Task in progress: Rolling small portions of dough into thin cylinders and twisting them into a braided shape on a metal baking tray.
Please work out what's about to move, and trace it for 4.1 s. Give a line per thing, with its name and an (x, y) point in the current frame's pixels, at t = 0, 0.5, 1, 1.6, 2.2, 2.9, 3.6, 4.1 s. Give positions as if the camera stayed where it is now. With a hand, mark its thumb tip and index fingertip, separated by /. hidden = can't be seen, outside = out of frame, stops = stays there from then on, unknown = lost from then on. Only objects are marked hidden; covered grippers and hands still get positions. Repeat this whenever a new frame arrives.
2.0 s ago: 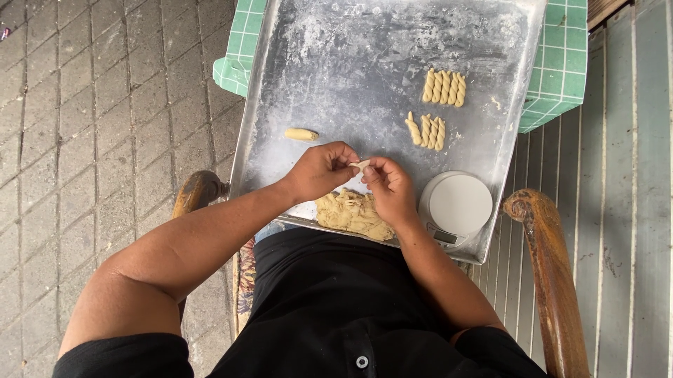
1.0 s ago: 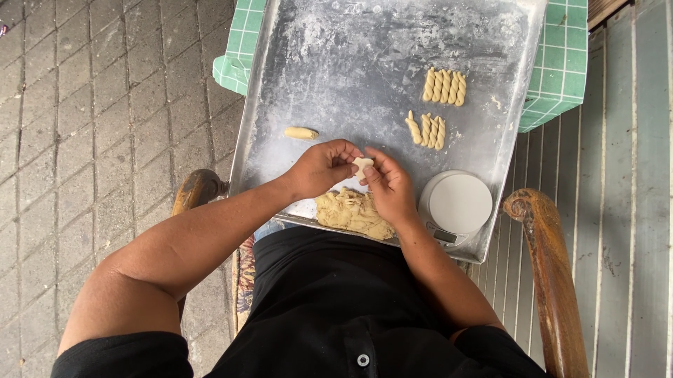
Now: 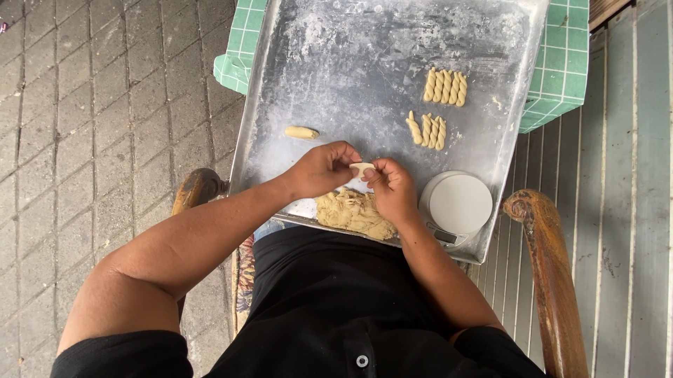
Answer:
left hand: (357, 176)/(359, 164) (358, 174)/(357, 169) (357, 170)/(355, 169) (358, 170)/(357, 169) (356, 167)/(357, 166) (352, 174)/(360, 162) (353, 166)/(365, 144) (363, 171)/(363, 152)
right hand: (367, 169)/(366, 168) (363, 171)/(360, 171) (378, 163)/(367, 158) (365, 167)/(363, 170) (372, 167)/(360, 158) (361, 177)/(372, 152) (365, 169)/(371, 157) (368, 167)/(367, 164)

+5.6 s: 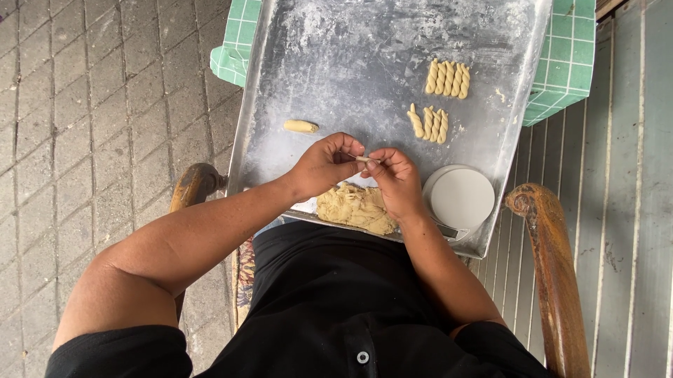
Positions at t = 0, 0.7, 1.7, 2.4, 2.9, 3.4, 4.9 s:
left hand: (366, 168)/(364, 154) (354, 165)/(363, 153) (363, 161)/(357, 168) (349, 150)/(350, 143) (242, 79)/(221, 72) (360, 162)/(355, 161) (355, 150)/(349, 163)

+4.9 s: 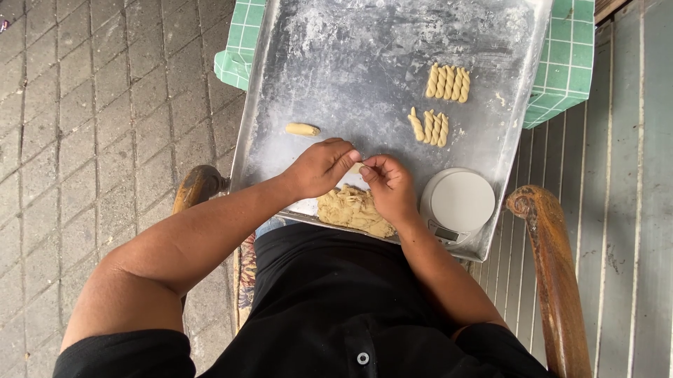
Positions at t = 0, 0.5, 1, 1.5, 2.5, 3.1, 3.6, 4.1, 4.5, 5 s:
left hand: (356, 152)/(349, 166) (361, 175)/(358, 161) (359, 171)/(361, 158) (357, 168)/(359, 155) (360, 174)/(361, 161) (360, 168)/(361, 161) (355, 173)/(355, 164) (361, 169)/(359, 161) (357, 171)/(358, 162) (358, 166)/(356, 145)
right hand: (364, 169)/(366, 162) (367, 163)/(365, 162) (371, 160)/(366, 161) (380, 157)/(365, 151) (367, 164)/(365, 165) (376, 161)/(362, 156) (373, 161)/(362, 158) (364, 167)/(362, 169) (360, 174)/(367, 153) (366, 164)/(364, 164)

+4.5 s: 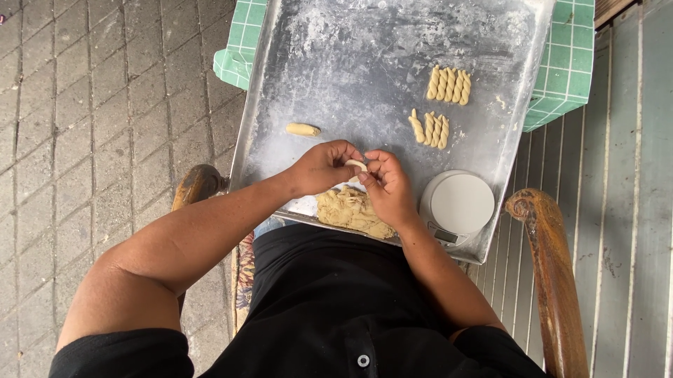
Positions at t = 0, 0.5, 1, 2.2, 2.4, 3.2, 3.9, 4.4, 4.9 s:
left hand: (358, 172)/(360, 163) (359, 167)/(358, 146) (360, 163)/(362, 159) (359, 161)/(358, 151) (354, 158)/(357, 154) (352, 165)/(356, 159) (350, 165)/(354, 159) (366, 176)/(370, 163) (369, 172)/(373, 165)
right hand: (362, 175)/(368, 154) (368, 165)/(365, 166) (365, 166)/(371, 152) (369, 166)/(373, 159) (362, 166)/(362, 162) (361, 166)/(358, 163) (361, 168)/(358, 165) (376, 165)/(377, 161) (373, 166)/(376, 163)

